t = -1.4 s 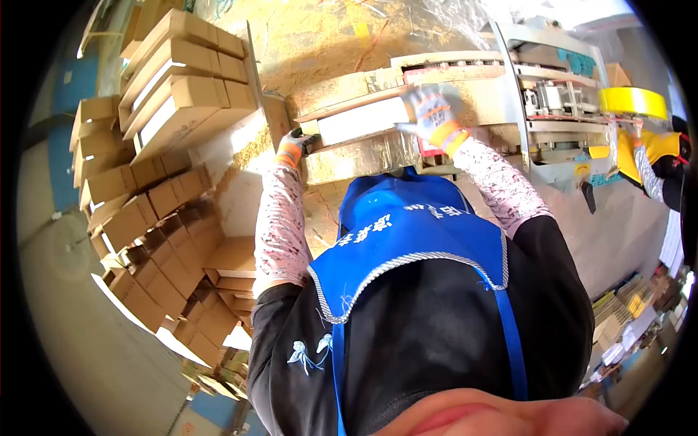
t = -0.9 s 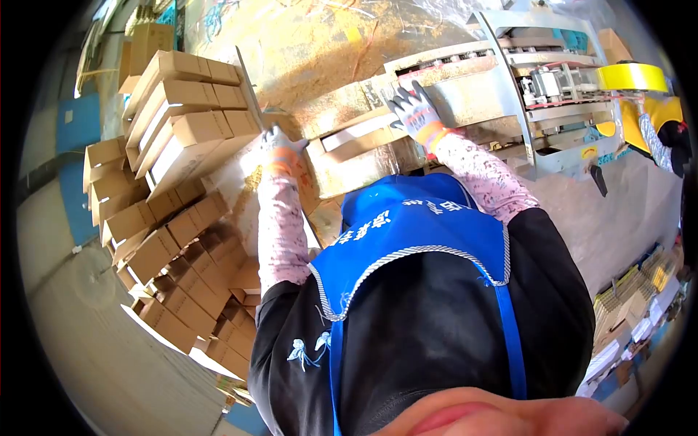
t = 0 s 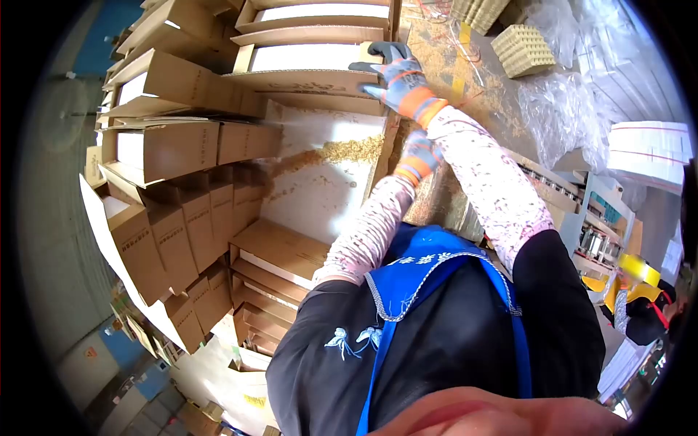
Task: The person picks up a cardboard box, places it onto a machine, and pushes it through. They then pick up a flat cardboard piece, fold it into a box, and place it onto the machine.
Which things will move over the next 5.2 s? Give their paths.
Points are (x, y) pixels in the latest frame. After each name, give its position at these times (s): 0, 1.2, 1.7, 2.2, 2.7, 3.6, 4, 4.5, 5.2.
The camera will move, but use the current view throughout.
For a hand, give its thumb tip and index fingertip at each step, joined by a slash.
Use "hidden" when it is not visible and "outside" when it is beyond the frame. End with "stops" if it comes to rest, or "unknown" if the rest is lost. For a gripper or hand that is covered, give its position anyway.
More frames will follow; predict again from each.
long cardboard box with white insert: (305, 60) (469, 189) (483, 198) (510, 205) hidden hidden hidden hidden hidden
long cardboard box with white insert: (322, 100) (322, 100) (322, 100) (323, 94) (452, 182) (457, 181) (504, 204) hidden hidden
left hand: (443, 153)/(442, 138) (435, 173)/(434, 157) (465, 211)/(478, 184) (403, 193)/(402, 179) (421, 181)/(417, 168) (448, 203)/(465, 173) (497, 215)/(506, 189) (389, 195)/(379, 191) (439, 253)/(433, 245)
right hand: (367, 85)/(356, 65) (508, 213)/(524, 190) (494, 219)/(514, 196) (367, 123)/(365, 116) (495, 223)/(496, 212) (494, 211)/(501, 198) (529, 252)/(536, 242) (560, 272)/(566, 273) (529, 277)/(539, 266)

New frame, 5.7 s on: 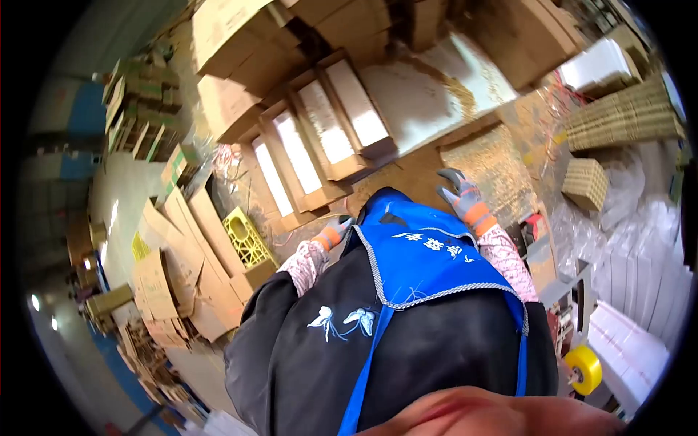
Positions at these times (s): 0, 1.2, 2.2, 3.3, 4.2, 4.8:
long cardboard box with white insert: (354, 104) (486, 72) (488, 64) stops
long cardboard box with white insert: (324, 122) (460, 74) (476, 74) (476, 74) (482, 75) (512, 192)
long cardboard box with white insert: (296, 150) (433, 92) (462, 90) (527, 203) (539, 230) hidden
long cardboard box with white insert: (272, 177) (404, 86) (428, 95) (453, 80) stops
left hand: (353, 222)/(352, 223) (389, 116)/(406, 119) (440, 150)/(432, 137) (510, 181)/(535, 178) (475, 156)/(477, 147) (492, 156)/(493, 146)
right hand: (440, 190)/(443, 174) (511, 97)/(509, 105) (463, 135)/(463, 135) (525, 230)/(527, 228) (495, 124)/(494, 120) (525, 240)/(533, 234)

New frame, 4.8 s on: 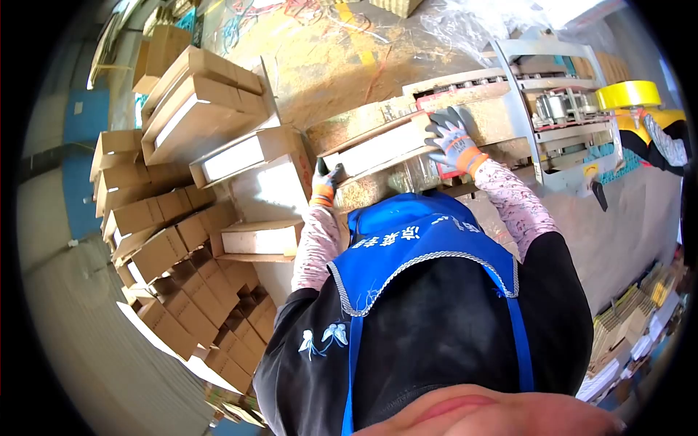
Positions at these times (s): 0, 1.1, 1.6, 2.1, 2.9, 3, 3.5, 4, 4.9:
long cardboard box with white insert: (242, 156) (242, 156) (242, 156) (293, 154) (390, 146) (390, 148) (401, 144) (434, 137) hidden
long cardboard box with white insert: (380, 147) (392, 144) (430, 129) hidden hidden hidden hidden hidden hidden
long cardboard box with white insert: (260, 240) (260, 240) (260, 240) (260, 240) (260, 240) (260, 240) (260, 240) (260, 240) (293, 220)
left hand: (337, 167)/(327, 157) (369, 171)/(368, 141) (403, 169)/(400, 153) (247, 197)/(238, 189) (372, 172)/(363, 140) (380, 174)/(367, 143) (392, 172)/(382, 133) (393, 187)/(390, 171) (330, 201)/(338, 201)
right hand: (434, 154)/(430, 138) (422, 149)/(417, 124) (292, 167)/(272, 147) (340, 148)/(327, 145) (420, 152)/(418, 130) (414, 148)/(416, 128) (414, 165)/(416, 134) (351, 185)/(338, 164) (313, 188)/(306, 179)

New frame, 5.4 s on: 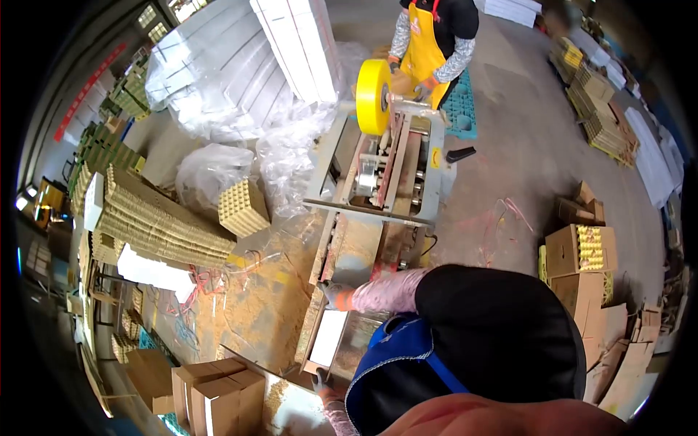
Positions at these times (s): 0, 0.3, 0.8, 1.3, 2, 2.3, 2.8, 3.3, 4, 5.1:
long cardboard box with white insert: (329, 336) (319, 332) (307, 331) (311, 327) (300, 363) hidden hidden hidden hidden hidden
long cardboard box with white insert: (220, 405) (220, 405) (220, 405) (220, 405) (220, 405) (220, 405) (262, 426) outside (325, 344) (340, 330)
long cardboard box with white insert: hidden hidden (255, 394) (255, 394) (255, 394) (255, 394) (304, 411) (310, 435) (294, 424) (294, 424)
left hand: (318, 371)/(318, 369) (303, 361)/(298, 355) (333, 347)/(306, 333) (332, 348)/(307, 332) (322, 342)/(305, 343) (251, 435)/outside outside (324, 392)/(319, 388) (324, 372)/(315, 364) (338, 362)/(314, 345)
right hand: (325, 311)/(318, 289) (342, 321)/(330, 311) (333, 312)/(315, 302) (333, 305)/(313, 305) (273, 378)/(255, 365) (230, 388)/(230, 378) (286, 401)/(284, 399) (295, 428)/(278, 434) (354, 307)/(346, 313) (361, 316)/(351, 311)

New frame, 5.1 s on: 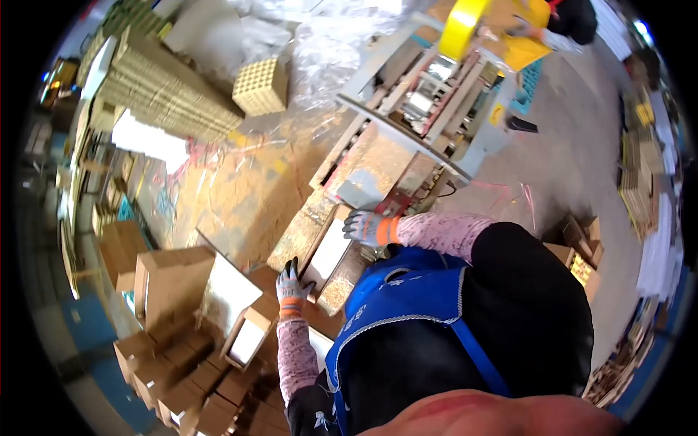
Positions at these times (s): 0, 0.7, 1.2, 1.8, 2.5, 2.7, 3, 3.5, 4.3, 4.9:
long cardboard box with white insert: (329, 253) (333, 250) (334, 246) (348, 231) (336, 225) hidden hidden hidden hidden hidden
long cardboard box with white insert: (249, 336) (249, 336) (249, 336) (249, 336) (240, 336) (268, 296) (326, 252) (325, 253) (293, 306) hidden
left hand: (313, 284)/(294, 258) (314, 279)/(300, 264) (322, 276)/(313, 259) (351, 251)/(333, 228) (269, 368)/(266, 365) (253, 335)/(252, 329) (306, 283)/(290, 273) (310, 273)/(288, 249) (294, 293)/(285, 288) (253, 370)/(242, 369)
right hand: (355, 244)/(347, 235) (350, 237)/(316, 215) (334, 229)/(327, 212) (356, 234)/(354, 212) (266, 318)/(254, 317) (297, 270)/(284, 271) (362, 233)/(358, 222) (351, 213)/(341, 207) (271, 335)/(261, 333) (223, 386)/(223, 373)

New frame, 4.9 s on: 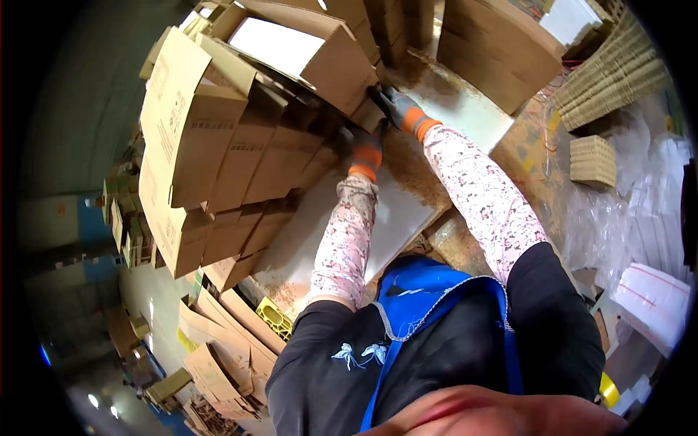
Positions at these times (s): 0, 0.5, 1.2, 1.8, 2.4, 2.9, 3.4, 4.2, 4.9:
long cardboard box with white insert: (292, 54) (437, 108) (551, 205) (560, 293) (562, 304) (571, 311) (565, 303) (561, 297) hidden
long cardboard box with white insert: (360, 107) (418, 152) (443, 161) (441, 132) (441, 132) (441, 132) (441, 132) (441, 132) (517, 245)
long cardboard box with white insert: (369, 120) (423, 165) (449, 172) (471, 179) stops
left hand: (376, 135)/(376, 118) (476, 210)/(459, 185) (477, 178)/(485, 170) (495, 223)/(492, 224) (510, 264)/(526, 243) (500, 276)/(496, 252) (513, 277)/(544, 259) (526, 240)/(518, 220) (481, 221)/(483, 202)
right hand: (373, 94)/(379, 90) (499, 170)/(493, 160) (561, 278)/(567, 267) (536, 306)/(540, 301) (527, 298)/(550, 279) (517, 303)/(530, 295) (521, 287)/(537, 275) (502, 240)/(513, 214) (538, 303)/(537, 293)

